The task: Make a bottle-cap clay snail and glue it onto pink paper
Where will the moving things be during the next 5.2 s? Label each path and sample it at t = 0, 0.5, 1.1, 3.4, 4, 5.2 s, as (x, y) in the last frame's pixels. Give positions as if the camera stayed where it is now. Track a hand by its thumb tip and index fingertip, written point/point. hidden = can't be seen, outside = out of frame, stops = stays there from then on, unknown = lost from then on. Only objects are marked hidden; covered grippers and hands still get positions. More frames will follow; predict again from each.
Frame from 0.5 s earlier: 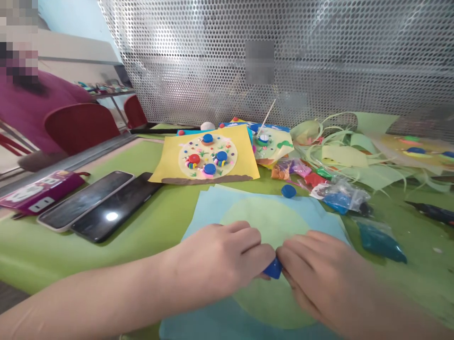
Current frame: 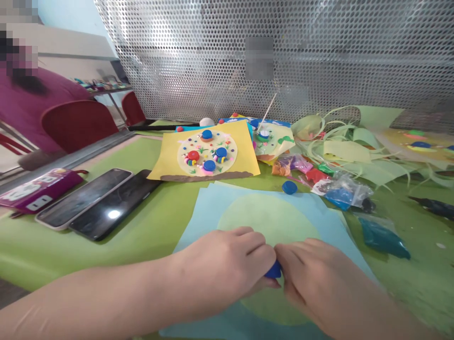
blue plastic bottle cap: (273, 269) (285, 280) (277, 248) (270, 248) (277, 253) (284, 252)
left hand: (279, 278)/(258, 272) (300, 291)/(274, 290) (269, 261)/(270, 256) (272, 264)/(274, 256) (254, 264)/(280, 249) (259, 287)/(285, 265)
right hand: (291, 265)/(285, 284) (297, 273)/(304, 298) (297, 256)/(293, 275) (336, 248)/(325, 258) (288, 250)/(270, 251) (291, 257)/(269, 261)

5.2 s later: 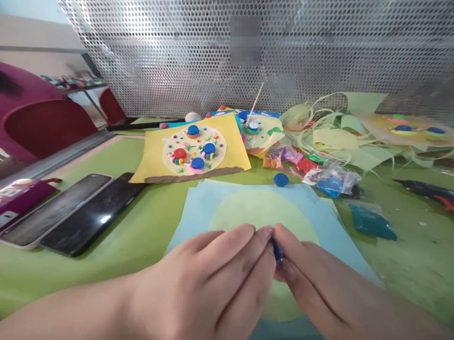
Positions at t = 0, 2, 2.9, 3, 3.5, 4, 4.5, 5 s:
blue plastic bottle cap: (275, 251) (268, 253) (257, 248) (258, 249) (273, 261) (262, 254) (260, 253) (260, 260)
left hand: (249, 296)/(277, 266) (255, 269)/(266, 261) (258, 257)/(260, 248) (261, 260)/(262, 249) (273, 271)/(278, 258) (263, 258)/(262, 252) (271, 245)/(257, 279) (281, 272)/(246, 275)
right hand: (282, 256)/(262, 260) (272, 247)/(267, 265) (283, 244)/(286, 264) (283, 246)/(291, 266) (298, 258)/(301, 280) (279, 259)/(290, 282) (267, 264)/(275, 267) (283, 271)/(278, 281)

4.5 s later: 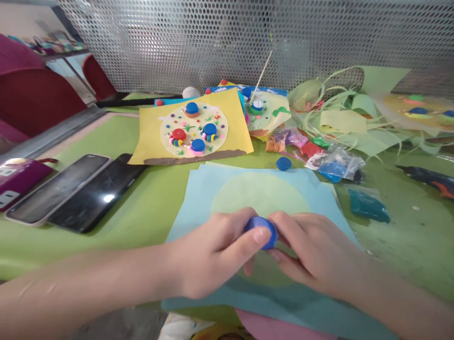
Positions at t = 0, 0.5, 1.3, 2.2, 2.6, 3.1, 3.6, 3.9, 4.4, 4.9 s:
blue plastic bottle cap: (261, 232) (261, 238) (270, 246) (272, 254) (266, 254) (266, 239) (259, 240) (263, 245) (265, 261) (263, 278)
left hand: (274, 226)/(257, 254) (281, 249)/(247, 251) (285, 280)/(262, 248) (303, 302)/(267, 251) (297, 291)/(260, 248) (263, 237)/(254, 228) (237, 224)/(256, 248) (238, 228)/(259, 257) (235, 245)/(255, 276) (231, 262)/(243, 288)
right hand: (268, 241)/(274, 244) (281, 248)/(277, 256) (284, 260)/(296, 271) (286, 268)/(298, 285) (278, 262)/(298, 278) (270, 238)/(281, 256) (273, 245)/(287, 271) (280, 248)/(292, 271) (282, 269)/(303, 302) (278, 280)/(290, 312)

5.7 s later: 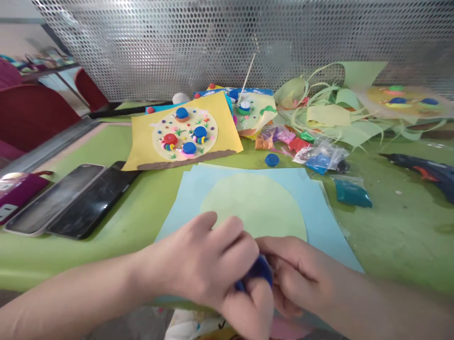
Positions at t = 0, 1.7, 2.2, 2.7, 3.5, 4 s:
blue plastic bottle cap: (255, 274) hidden hidden hidden (299, 184) (309, 185)

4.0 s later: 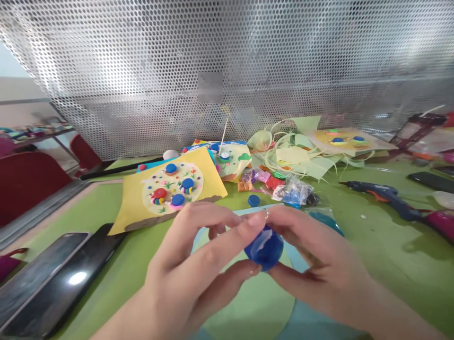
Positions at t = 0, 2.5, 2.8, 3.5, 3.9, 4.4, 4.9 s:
blue plastic bottle cap: (264, 247) (281, 298) (278, 292) (285, 296) (280, 296) (269, 288) (264, 276)
left hand: (240, 254)/(261, 229) (253, 282)/(273, 271) (252, 282)/(270, 267) (252, 287)/(277, 278) (249, 291)/(270, 280) (247, 275)/(263, 288) (247, 262)/(249, 298)

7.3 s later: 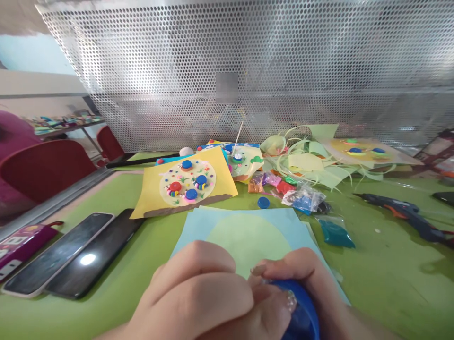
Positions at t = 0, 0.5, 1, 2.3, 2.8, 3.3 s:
blue plastic bottle cap: (295, 311) (290, 307) (297, 300) (269, 250) (272, 256) (261, 248)
right hand: (262, 296)/(237, 285) (303, 337)/(246, 267) (318, 304)/(255, 279) (269, 253)/(274, 275) (260, 239)/(255, 258) (258, 232)/(252, 245)

